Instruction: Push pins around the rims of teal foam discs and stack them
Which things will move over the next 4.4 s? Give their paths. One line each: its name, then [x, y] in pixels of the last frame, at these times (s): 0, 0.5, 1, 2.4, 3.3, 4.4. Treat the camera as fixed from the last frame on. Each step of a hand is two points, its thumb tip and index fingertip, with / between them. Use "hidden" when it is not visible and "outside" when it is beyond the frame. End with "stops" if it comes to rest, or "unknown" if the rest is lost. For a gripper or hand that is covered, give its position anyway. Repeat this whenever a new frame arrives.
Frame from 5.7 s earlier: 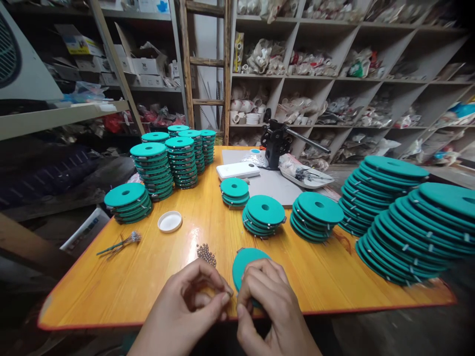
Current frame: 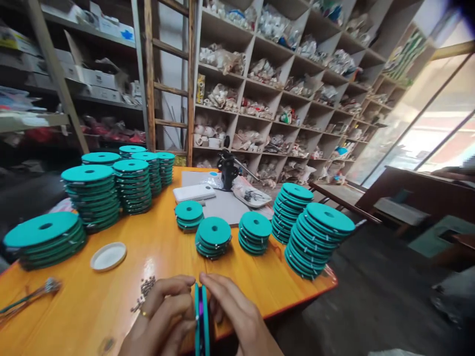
teal foam disc: [201, 318] [201, 327] [203, 326] [205, 321] [205, 311] [259, 221]
right hand: outside/[202, 279] [221, 314]/[198, 297] [210, 311]/[203, 308] outside/[201, 315] [210, 355]/[215, 279] [212, 245]/[207, 231]

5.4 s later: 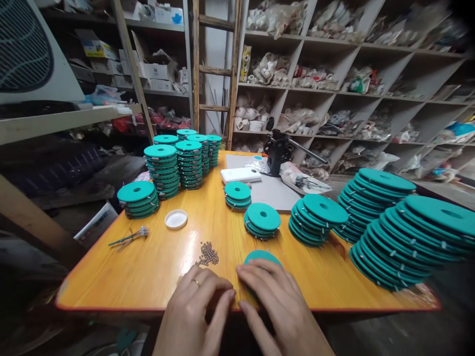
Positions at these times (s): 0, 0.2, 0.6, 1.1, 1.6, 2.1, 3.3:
left hand: [226, 290]/[231, 300] [216, 286]/[220, 296] [195, 255]/[198, 260] [198, 257]/[201, 260] [187, 272]/[191, 273] [194, 269]/[193, 285] [226, 280]/[228, 282]
right hand: [254, 298]/[241, 285] [243, 289]/[236, 297] [244, 287]/[239, 298] [238, 285]/[236, 292] [239, 285]/[237, 292] [239, 284]/[237, 291] [246, 278]/[245, 289]

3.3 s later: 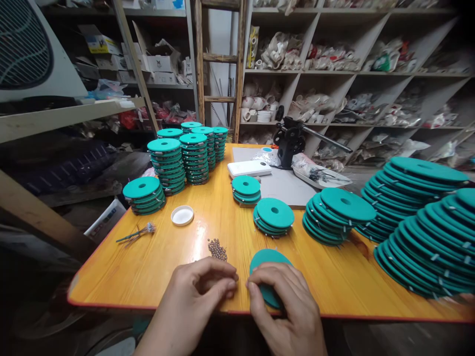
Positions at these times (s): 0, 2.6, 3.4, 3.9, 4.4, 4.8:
right hand: [257, 280]/[256, 292] [254, 291]/[248, 286] [251, 289]/[249, 295] [271, 291]/[266, 294] [275, 296]/[269, 304] [273, 295]/[267, 302]

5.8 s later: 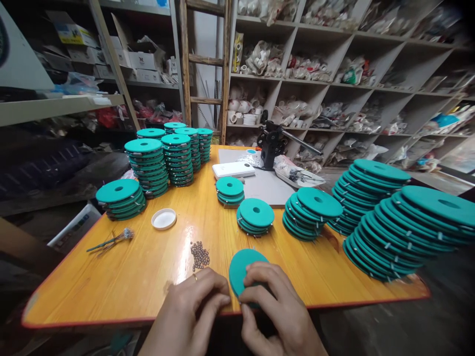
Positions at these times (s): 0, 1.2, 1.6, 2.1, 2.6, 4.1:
teal foam disc: [249, 274] [250, 274] [255, 271] [255, 268] stops
left hand: [222, 290]/[225, 307] [239, 270]/[251, 280] [249, 262]/[258, 277] [248, 254]/[253, 266] [250, 254]/[252, 264] [245, 262]/[249, 273]
right hand: [255, 298]/[244, 306] [270, 282]/[251, 259] [272, 267]/[262, 277] [279, 264]/[260, 265] [283, 271]/[260, 267] [256, 290]/[254, 249]

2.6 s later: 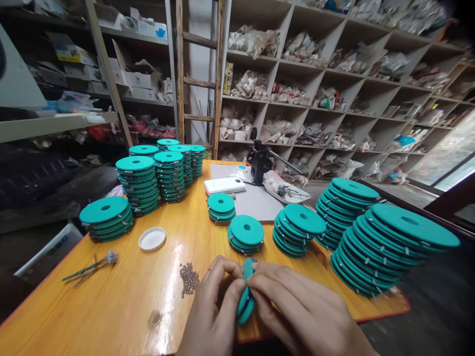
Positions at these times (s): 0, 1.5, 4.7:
teal foam disc: [246, 291] [246, 293] [304, 209]
left hand: [242, 277]/[244, 288] [237, 286]/[241, 299] [231, 288]/[233, 282]
right hand: [273, 296]/[251, 292] [248, 317]/[246, 272] [296, 220]/[315, 190]

